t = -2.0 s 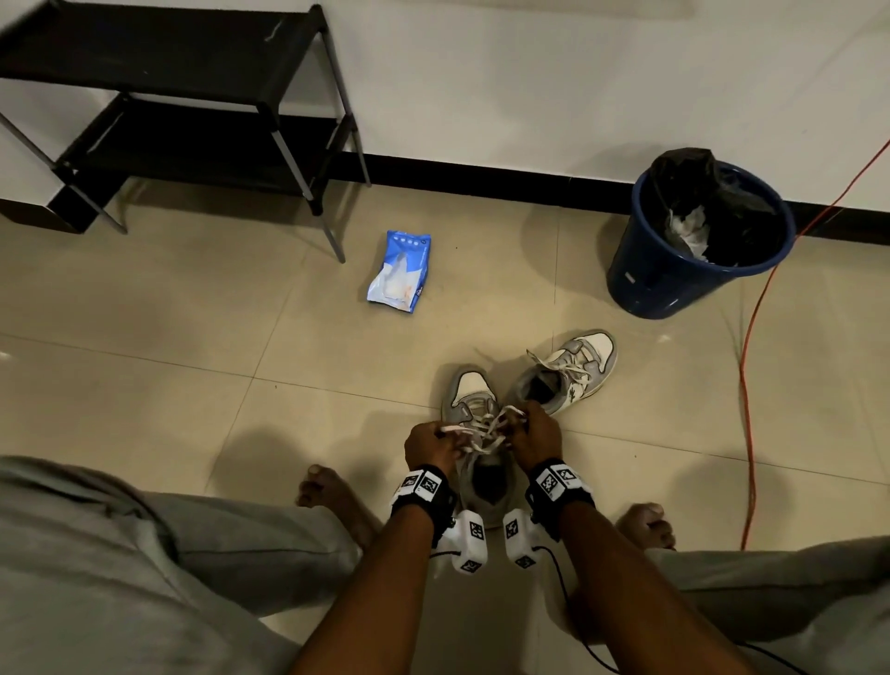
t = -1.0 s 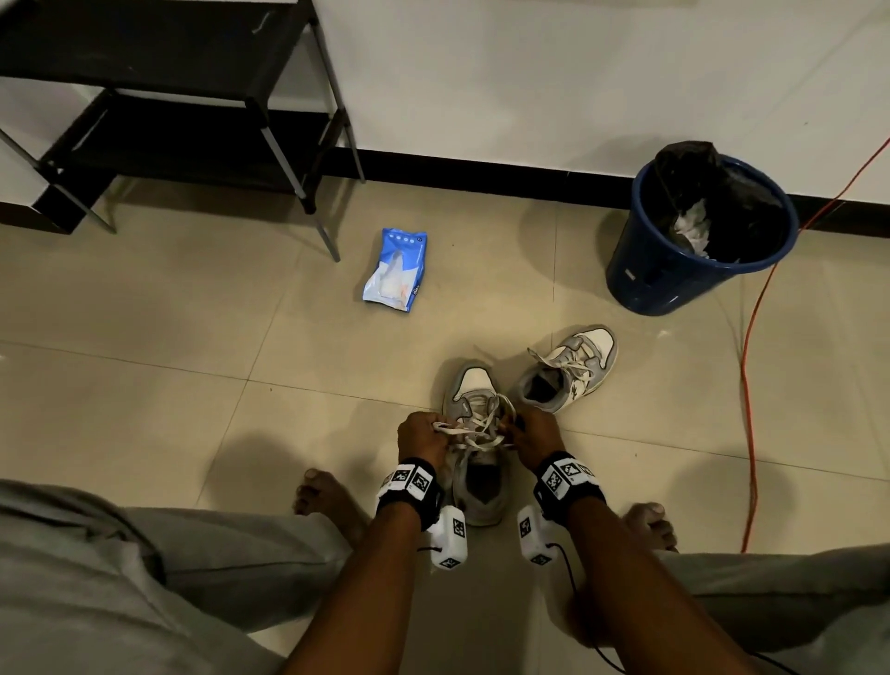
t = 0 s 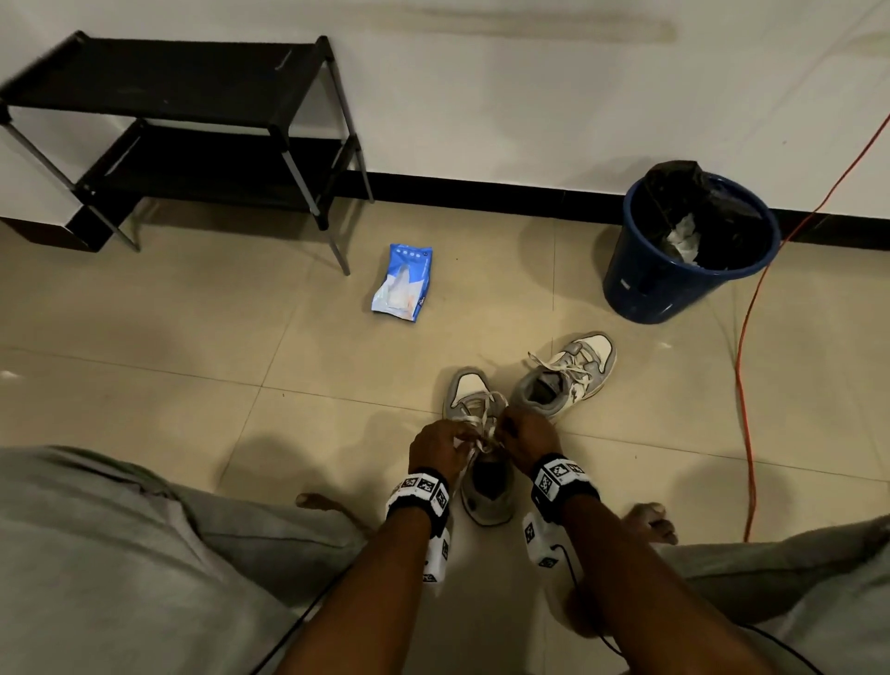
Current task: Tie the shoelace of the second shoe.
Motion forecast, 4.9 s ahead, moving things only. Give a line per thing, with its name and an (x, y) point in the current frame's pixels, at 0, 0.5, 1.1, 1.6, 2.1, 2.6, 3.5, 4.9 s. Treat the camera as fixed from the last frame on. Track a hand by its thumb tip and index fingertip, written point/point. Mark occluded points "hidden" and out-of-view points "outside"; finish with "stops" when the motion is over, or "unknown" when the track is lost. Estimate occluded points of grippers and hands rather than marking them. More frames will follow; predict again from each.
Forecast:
left hand: (471, 444)/(476, 435) (456, 420)/(458, 427) (423, 424)/(431, 421) (476, 434)/(472, 432) (466, 428)/(460, 444) (477, 434)/(467, 435) (480, 429)/(467, 438) (430, 426)/(432, 430)
right hand: (500, 433)/(498, 430) (520, 419)/(525, 415) (547, 421)/(547, 417) (508, 426)/(512, 420) (509, 428)/(519, 427) (516, 431)/(520, 425) (507, 437)/(507, 440) (528, 426)/(528, 431)

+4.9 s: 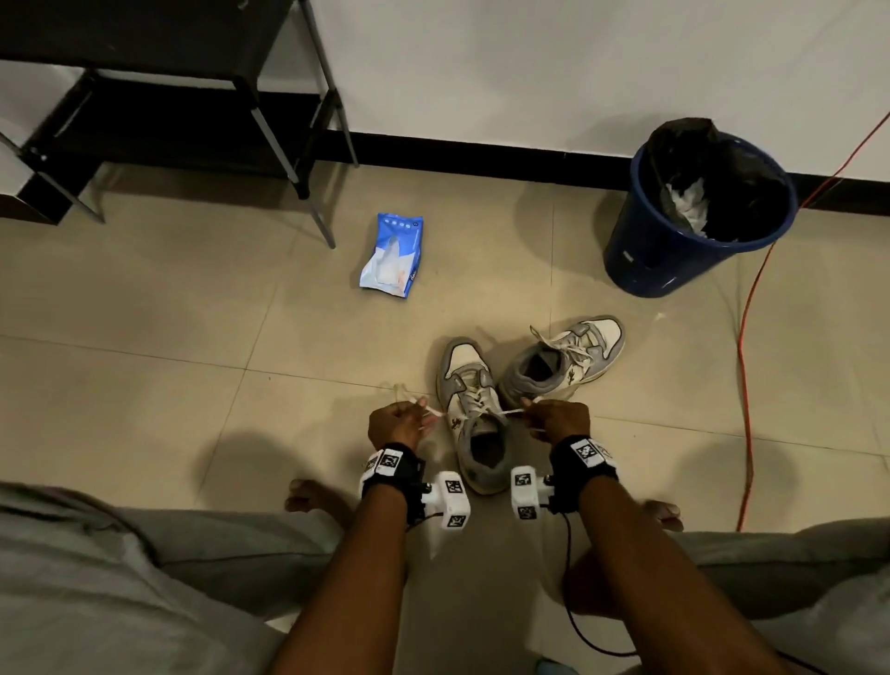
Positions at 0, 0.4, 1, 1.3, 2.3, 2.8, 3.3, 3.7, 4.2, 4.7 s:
left hand: (425, 409)/(427, 414) (476, 409)/(463, 435) (447, 385)/(453, 385) (489, 391)/(485, 393) (412, 353)/(406, 357) (450, 395)/(446, 423) (453, 403)/(458, 402) (445, 383)/(449, 383) (464, 403)/(458, 394) (467, 410)/(468, 420)
right hand: (526, 407)/(526, 413) (510, 415)/(512, 418) (538, 384)/(528, 384) (487, 340)/(476, 349) (541, 372)/(536, 364) (527, 392)/(538, 413) (506, 398)/(507, 406) (526, 385)/(522, 385) (508, 403)/(513, 399) (499, 410)/(502, 402)

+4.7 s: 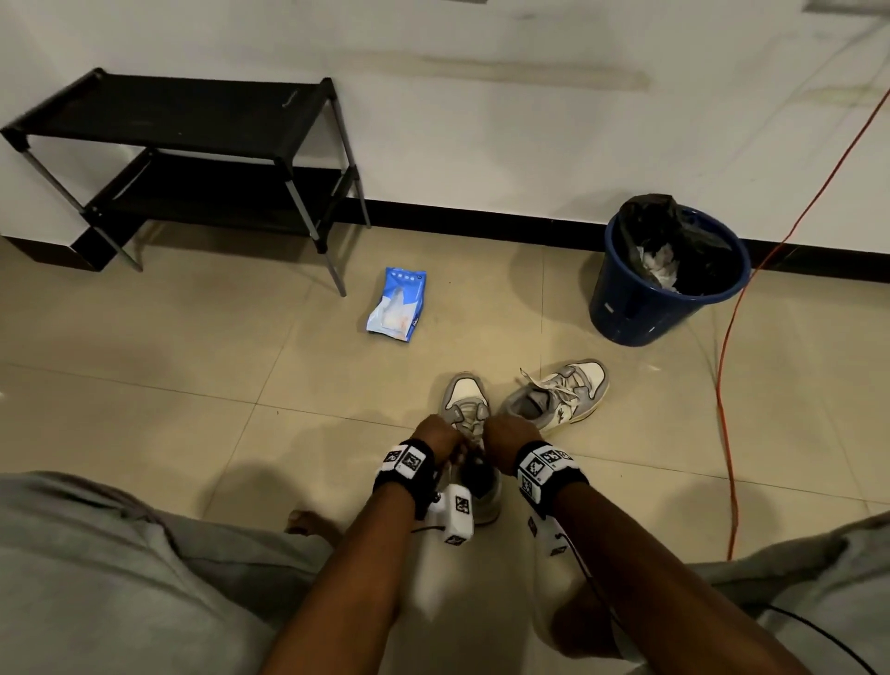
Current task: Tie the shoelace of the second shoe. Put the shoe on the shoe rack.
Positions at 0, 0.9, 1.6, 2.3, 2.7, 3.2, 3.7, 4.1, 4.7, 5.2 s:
grey and white sneaker: (471, 443) (468, 439) (472, 447) (476, 446) (477, 452) (478, 453) (478, 451) (480, 451) (480, 449) (467, 420)
grey and white sneaker: (556, 398) (556, 398) (556, 398) (556, 398) (556, 398) (556, 398) (556, 398) (556, 398) (560, 393) (539, 416)
left hand: (461, 442)/(462, 452) (465, 432)/(445, 439) (463, 429)/(458, 439) (470, 445)/(461, 450) (477, 438)/(478, 441) (465, 442)/(462, 446) (456, 432)/(458, 436) (451, 434)/(451, 440) (502, 507)/(487, 485) (486, 470)/(479, 460)
right hand: (490, 441)/(494, 435) (465, 431)/(455, 429) (471, 431)/(465, 428) (513, 417)/(496, 417) (486, 454)/(485, 436) (501, 436)/(503, 435) (506, 445)/(506, 442) (503, 446)/(512, 451) (519, 440)/(533, 427) (527, 463)/(535, 457)

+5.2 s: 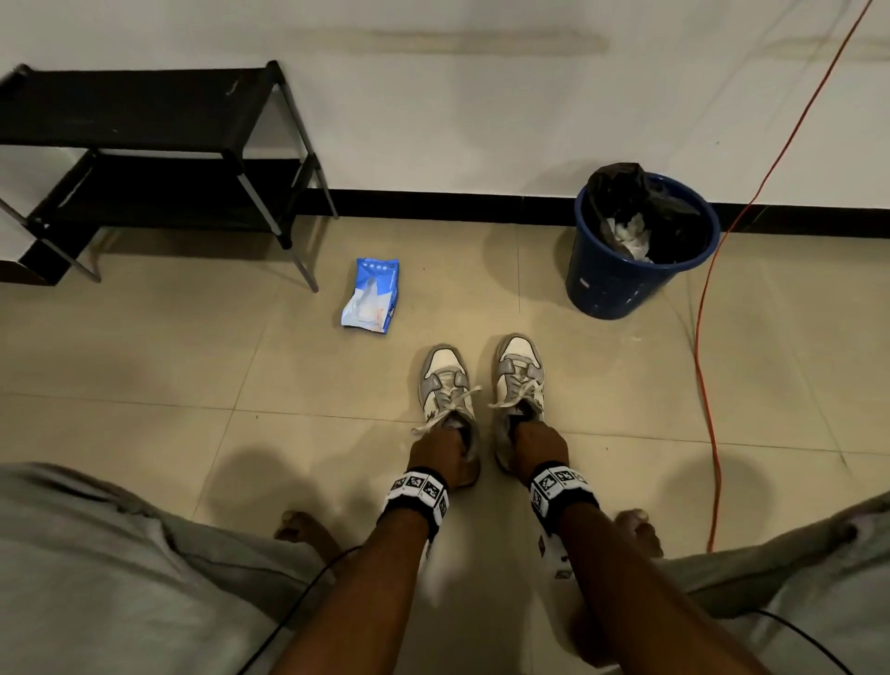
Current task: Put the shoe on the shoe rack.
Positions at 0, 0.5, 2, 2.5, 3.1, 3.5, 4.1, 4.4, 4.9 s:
grey and white sneaker: (448, 408) (451, 404) hidden hidden outside outside (22, 38) (16, 52) (24, 53)
grey and white sneaker: (517, 398) (517, 392) hidden hidden outside outside (52, 7) (41, 25) (56, 35)
right hand: (510, 445)/(518, 438) (521, 463)/(517, 433) unknown

